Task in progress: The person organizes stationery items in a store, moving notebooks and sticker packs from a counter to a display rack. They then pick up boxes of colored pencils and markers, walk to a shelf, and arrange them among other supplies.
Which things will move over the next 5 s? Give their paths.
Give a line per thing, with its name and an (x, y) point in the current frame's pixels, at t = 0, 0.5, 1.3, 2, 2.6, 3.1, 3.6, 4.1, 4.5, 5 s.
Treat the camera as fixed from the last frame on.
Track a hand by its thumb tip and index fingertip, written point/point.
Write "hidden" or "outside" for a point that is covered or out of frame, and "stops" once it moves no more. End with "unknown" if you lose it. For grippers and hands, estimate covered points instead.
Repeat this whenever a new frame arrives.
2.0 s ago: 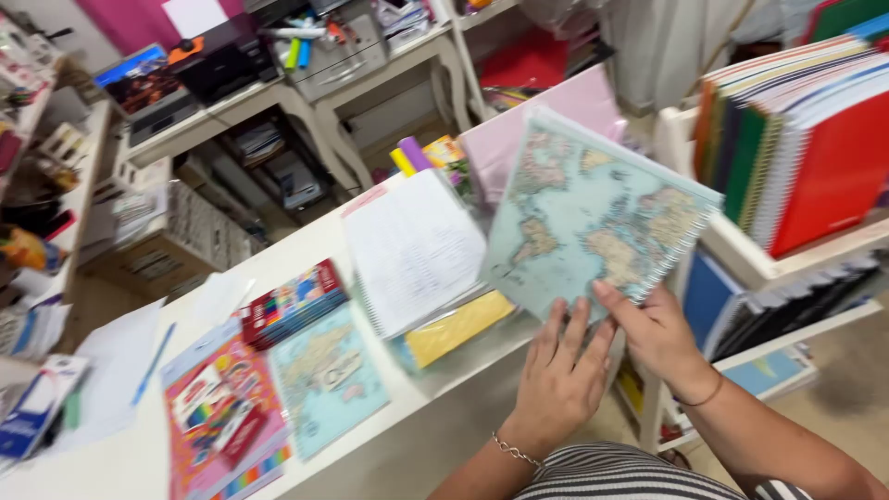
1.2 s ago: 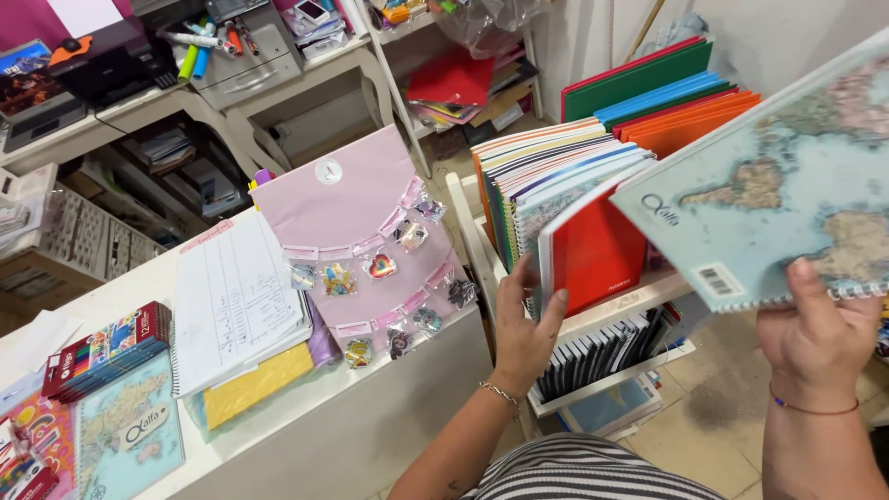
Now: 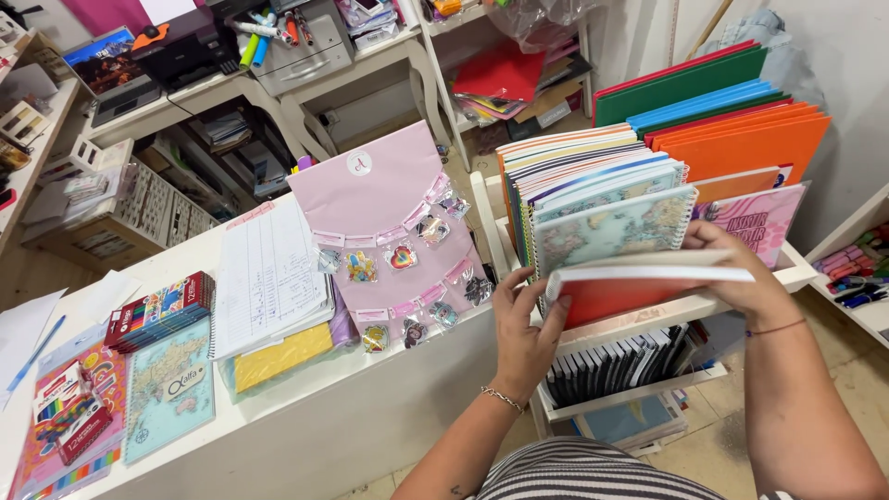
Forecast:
world map spiral notebook: (168, 389) (168, 389) (168, 389) (185, 395) (264, 310) (428, 235) (591, 227) (626, 235) (640, 232) hidden
red spiral notebook: (632, 294) (620, 266) (620, 266) (620, 266) (620, 266) (620, 266) (659, 299) (651, 278) (650, 268) (618, 264)
left hand: (562, 300)/(554, 282) (556, 294)/(534, 270) (228, 395)/(230, 385) (128, 434)/(130, 439) (194, 379)/(192, 353) (391, 308)/(379, 284) (525, 288)/(520, 274) (548, 306)/(547, 292) (556, 301)/(558, 289) (533, 293)/(523, 260)
right hand: (672, 274)/(670, 243) (697, 253)/(705, 233) (293, 436)/(287, 431) (221, 476)/(194, 436) (292, 367)/(285, 331) (531, 259)/(550, 230) (576, 337)/(590, 329) (561, 305)/(573, 290) (558, 299)/(571, 281) (604, 264)/(659, 215)

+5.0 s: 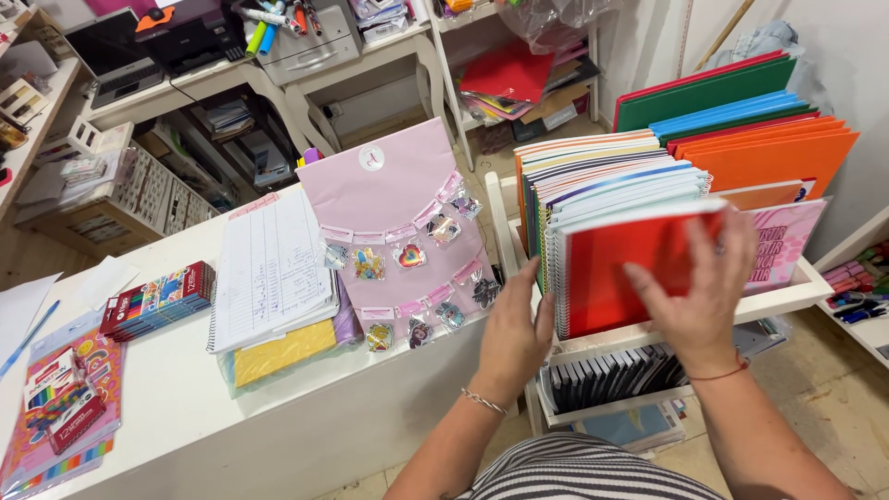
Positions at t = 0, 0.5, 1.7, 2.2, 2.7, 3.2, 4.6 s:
red spiral notebook: (639, 271) (625, 264) (609, 279) stops
marker box and red pencil box: (62, 400) (62, 400) (62, 400) (62, 400) (62, 400) (65, 405) (182, 361)
left hand: (550, 297)/(539, 262) (598, 326)/(543, 269) (413, 409)/(403, 358) outside/(194, 461) (115, 471)/(115, 444) outside (67, 412)/(118, 375)
right hand: (627, 270)/(692, 221) (634, 276)/(696, 226) (430, 368)/(435, 344) outside/(186, 484) (128, 472)/(129, 442) (28, 438)/(61, 401) (174, 405)/(171, 370)

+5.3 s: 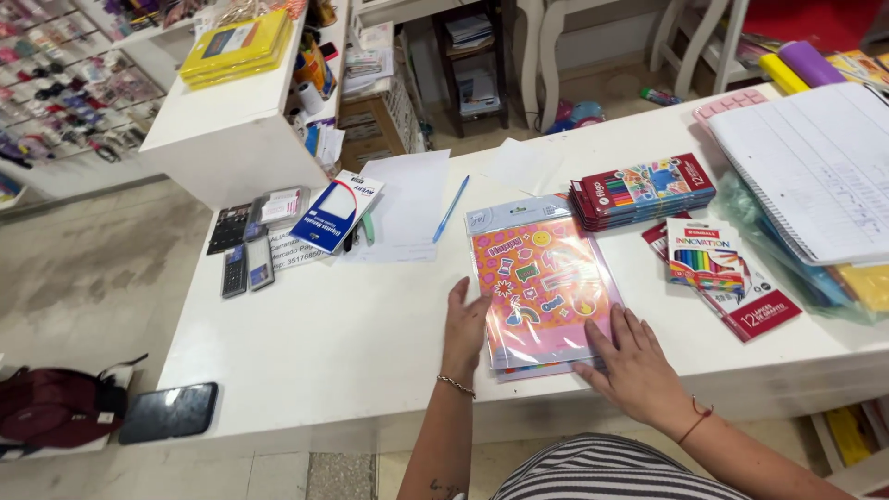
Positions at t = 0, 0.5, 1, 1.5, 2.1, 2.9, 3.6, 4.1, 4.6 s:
orange sticker pack: (539, 285) (561, 314) outside outside outside outside outside outside outside
left hand: (487, 292)/(467, 279) (501, 299)/(503, 312) outside outside outside outside outside outside outside
right hand: (576, 371)/(587, 322) (638, 410)/(620, 380) outside outside outside outside outside outside outside

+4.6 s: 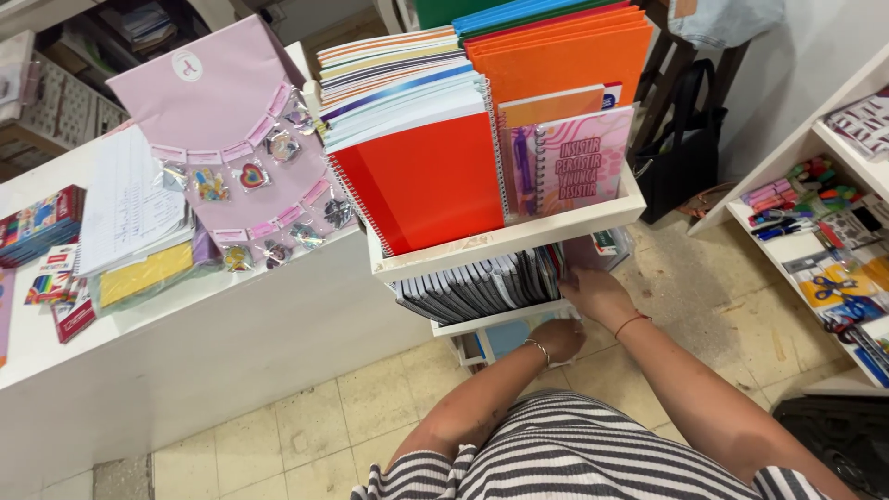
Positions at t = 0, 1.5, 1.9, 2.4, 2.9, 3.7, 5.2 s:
pink sticker pack with rainbow border: outside outside outside outside outside outside (562, 383)
left hand: (585, 335)/(580, 335) outside/(214, 482) outside outside outside outside (503, 493)/(552, 458)
right hand: (555, 286)/(571, 275) outside outside outside outside outside (572, 415)/(572, 414)

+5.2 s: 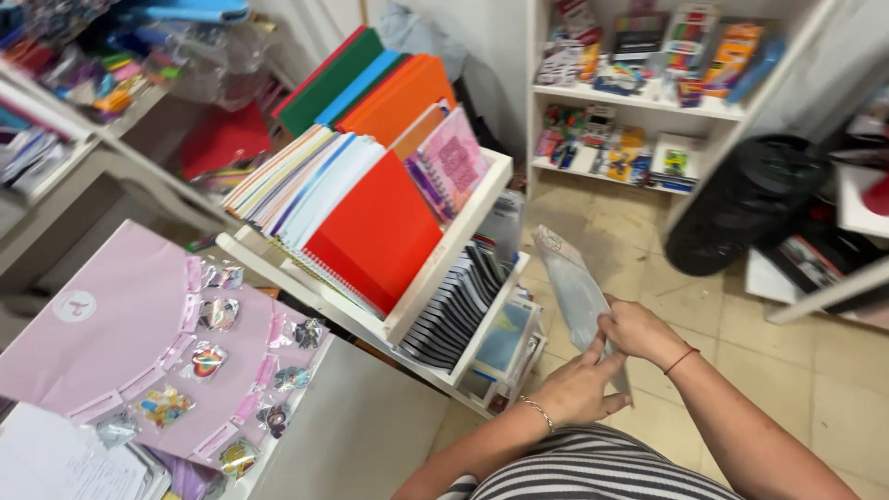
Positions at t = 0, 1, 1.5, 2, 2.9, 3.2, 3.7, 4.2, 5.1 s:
pink sticker pack with rainbow border: (581, 303) (500, 245) (500, 257) (498, 266) hidden hidden hidden hidden hidden
left hand: (628, 402)/(626, 351) (532, 223)/(514, 236) (530, 254)/(527, 257) (537, 263)/(532, 264) outside outside outside outside outside
right hand: (606, 317)/(604, 321) (518, 258)/(499, 245) (510, 274)/(520, 277) (509, 281)/(504, 279) outside outside outside outside outside

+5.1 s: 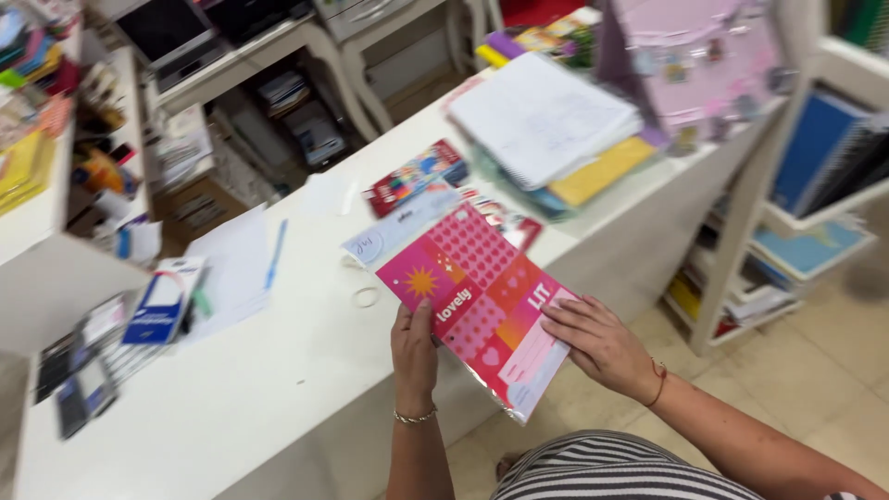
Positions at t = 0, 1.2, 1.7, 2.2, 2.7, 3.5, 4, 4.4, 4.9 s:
hot pink 'lovely LIT' sticker pack: (465, 299) outside outside outside outside outside hidden hidden hidden
left hand: (426, 303)/(434, 301) outside outside outside outside outside outside outside outside
right hand: (561, 347)/(542, 325) outside outside outside outside outside outside outside outside

